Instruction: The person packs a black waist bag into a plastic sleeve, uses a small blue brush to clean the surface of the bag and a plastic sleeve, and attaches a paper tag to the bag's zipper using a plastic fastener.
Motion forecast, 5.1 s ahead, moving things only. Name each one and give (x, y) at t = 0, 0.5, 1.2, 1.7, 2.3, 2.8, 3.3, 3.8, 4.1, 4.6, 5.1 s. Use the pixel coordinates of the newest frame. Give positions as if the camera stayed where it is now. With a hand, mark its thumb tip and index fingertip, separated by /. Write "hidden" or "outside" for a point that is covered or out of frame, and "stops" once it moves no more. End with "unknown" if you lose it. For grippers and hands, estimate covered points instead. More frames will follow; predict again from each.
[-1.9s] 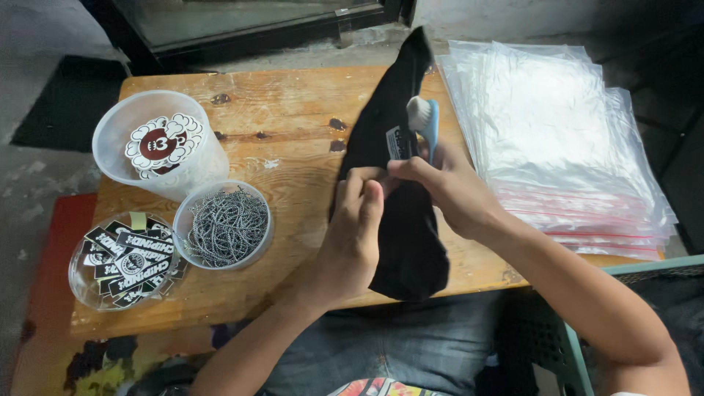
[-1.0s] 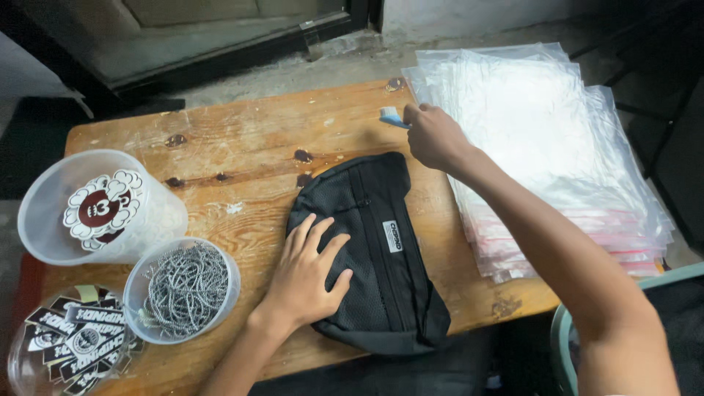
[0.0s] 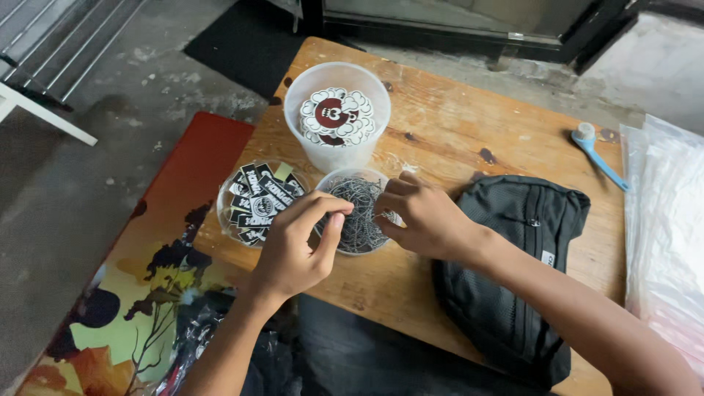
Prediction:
skull-and-crossbones paper tag: (332, 113) (332, 113) (333, 115) (349, 90) (585, 291) (563, 310) (546, 302) (536, 289) stops
silver ball chain: hidden hidden hidden (370, 87) (632, 280) (602, 293) (592, 311) (582, 300) (575, 304) stops
left hand: (338, 212)/(355, 211) (325, 189)/(339, 183) (323, 152)/(333, 137) (334, 138)/(339, 106) (602, 289)/(601, 282) (580, 311)/(576, 303) (558, 300)/(556, 293) (543, 278)/(541, 275) stops
right hand: (377, 221)/(381, 215) (372, 199)/(376, 199) (335, 139)/(349, 118) (369, 95)/(375, 87) (660, 293)/(636, 242) (607, 293)/(644, 259) (599, 305)/(578, 294) (595, 301)/(574, 302) (579, 304)/(565, 305) (573, 302)/(563, 298) (571, 303)/(563, 295)

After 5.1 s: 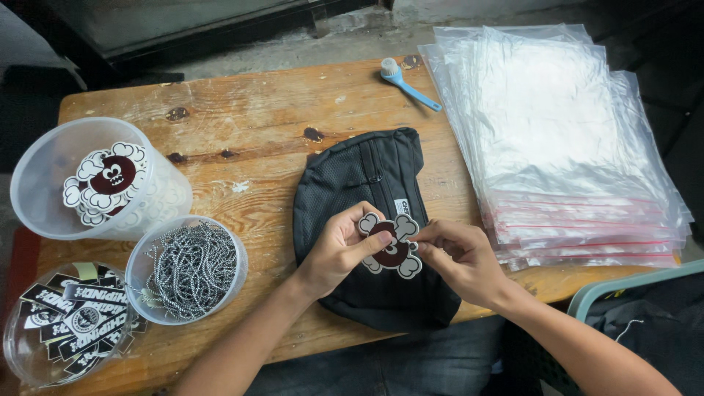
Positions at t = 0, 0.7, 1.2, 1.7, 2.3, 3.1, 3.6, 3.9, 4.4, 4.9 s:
skull-and-crossbones paper tag: (389, 244) (388, 244) (388, 245) (388, 245) (388, 244) (386, 245) (383, 257) (385, 264) (382, 244) (400, 259)
silver ball chain: (421, 244) (422, 245) (429, 245) (428, 243) (420, 243) (413, 236) (419, 251) (420, 256) (425, 252) (420, 269)
left hand: (389, 234)/(388, 231) (389, 232)/(386, 230) (390, 233)/(387, 230) (391, 233)/(388, 231) (389, 232)/(386, 230) (388, 235)/(382, 235) (380, 245)/(374, 223) (385, 253)/(379, 236) (425, 263)/(439, 235) (393, 246)/(406, 225)
right hand: (415, 243)/(406, 240) (414, 245)/(403, 244) (413, 248)/(404, 247) (413, 245)/(407, 242) (418, 243)/(405, 241) (420, 241)/(414, 237) (446, 240)/(438, 236) (451, 245)/(444, 240) (434, 256)/(438, 253) (453, 273)/(438, 253)

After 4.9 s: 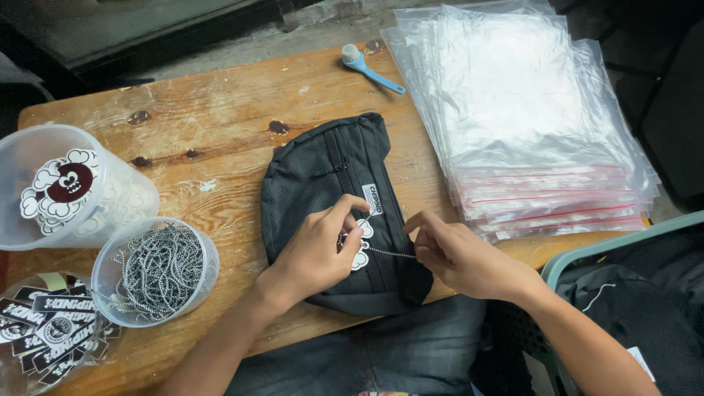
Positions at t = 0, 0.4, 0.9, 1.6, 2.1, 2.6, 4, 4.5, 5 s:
silver ball chain: (388, 252) (383, 247) (335, 218) (337, 222) stops
left hand: (357, 232)/(370, 210) (347, 224)/(355, 193) (403, 247)/(413, 226) (409, 248)/(412, 252) (408, 246)/(410, 250) (410, 251)/(412, 257) (412, 251)/(417, 255) (412, 252)/(417, 254) (413, 259)/(420, 259)
right hand: (421, 253)/(404, 235) (412, 245)/(404, 240) (409, 245)/(412, 231) (421, 283)/(430, 275) (409, 280)/(425, 266) (425, 260)/(430, 266) (436, 259)/(441, 242) stops

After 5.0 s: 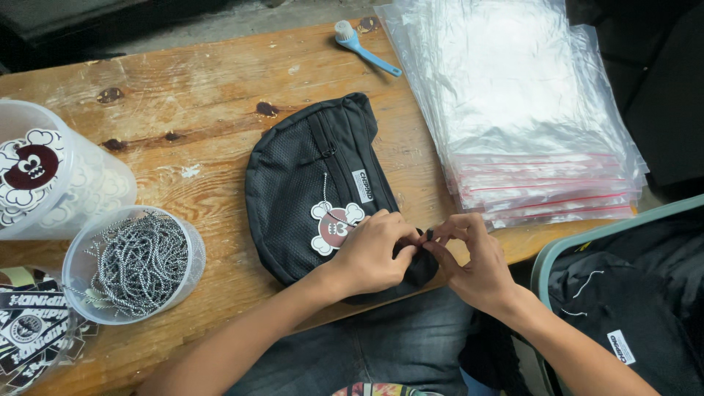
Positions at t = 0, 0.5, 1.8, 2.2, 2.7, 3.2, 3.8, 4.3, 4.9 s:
silver ball chain: (332, 215) (333, 214) (333, 213) (333, 213) (333, 213) (334, 213) (334, 216) (382, 241) (389, 243)
left hand: (412, 248)/(418, 248) (418, 245)/(416, 252) (415, 246)/(416, 247) (413, 241)/(416, 243) (415, 244)/(416, 248) (416, 245)/(416, 251) (416, 241)/(420, 239) (328, 199)/(353, 175) (361, 228)/(347, 233)
right hand: (431, 244)/(443, 228) (428, 265)/(440, 239) (432, 254)/(429, 250) (431, 251)/(426, 249) (430, 252)/(425, 246) (426, 262)/(437, 253) (421, 255)/(427, 255) (427, 246)/(428, 253) (413, 230)/(412, 227)

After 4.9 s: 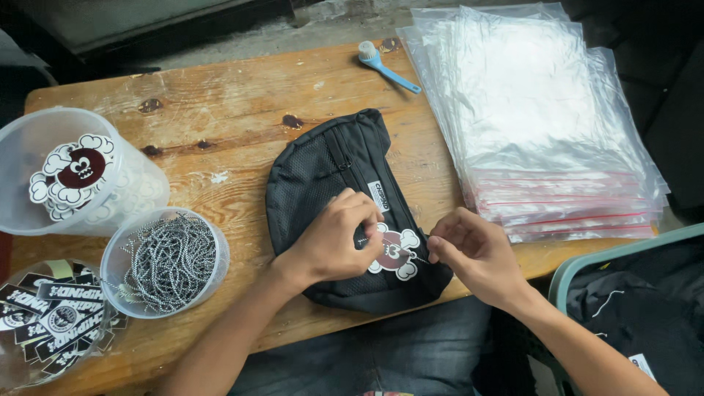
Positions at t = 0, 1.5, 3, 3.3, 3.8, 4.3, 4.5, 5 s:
left hand: (378, 236)/(365, 240) (419, 250)/(417, 256) (407, 253)/(412, 256) (407, 248)/(421, 245) (410, 247)/(418, 250) (416, 247)/(415, 256) (419, 251)/(422, 256) (413, 247)/(420, 250)
right hand: (429, 240)/(428, 237) (421, 241)/(414, 237) (419, 252)/(415, 252) (413, 250)/(415, 247) (421, 246)/(422, 245) (423, 254)/(427, 262) (424, 247)/(430, 260) (417, 248)/(415, 246)

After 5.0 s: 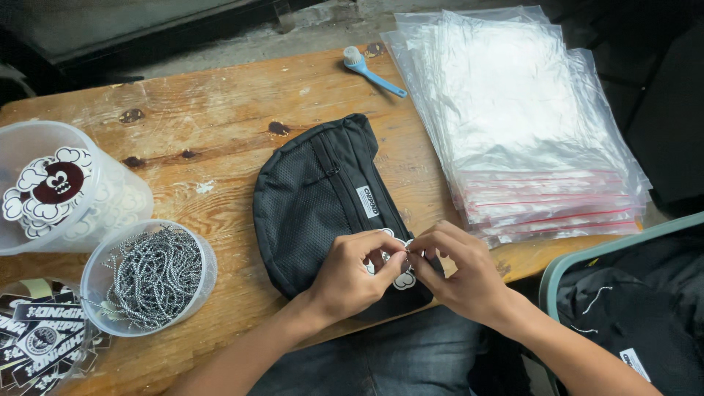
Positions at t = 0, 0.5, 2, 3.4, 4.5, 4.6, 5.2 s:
skull-and-crossbones paper tag: (391, 259) (391, 259) (391, 259) (391, 259) (332, 260) (324, 262) (299, 286)
silver ball chain: (408, 254) (404, 256) (411, 247) (406, 247) hidden hidden (356, 276)
left hand: (403, 252)/(410, 255) (401, 256)/(408, 258) (409, 249)/(411, 251) (401, 243)/(401, 247) (370, 312)/(372, 313) (372, 331)/(380, 330) (333, 335)/(312, 322)
right hand: (408, 253)/(405, 251) (410, 257)/(404, 261) (421, 246)/(419, 244) (418, 243)/(416, 247) (354, 268)/(354, 231) (343, 244)/(340, 221) (344, 140)/(346, 121)

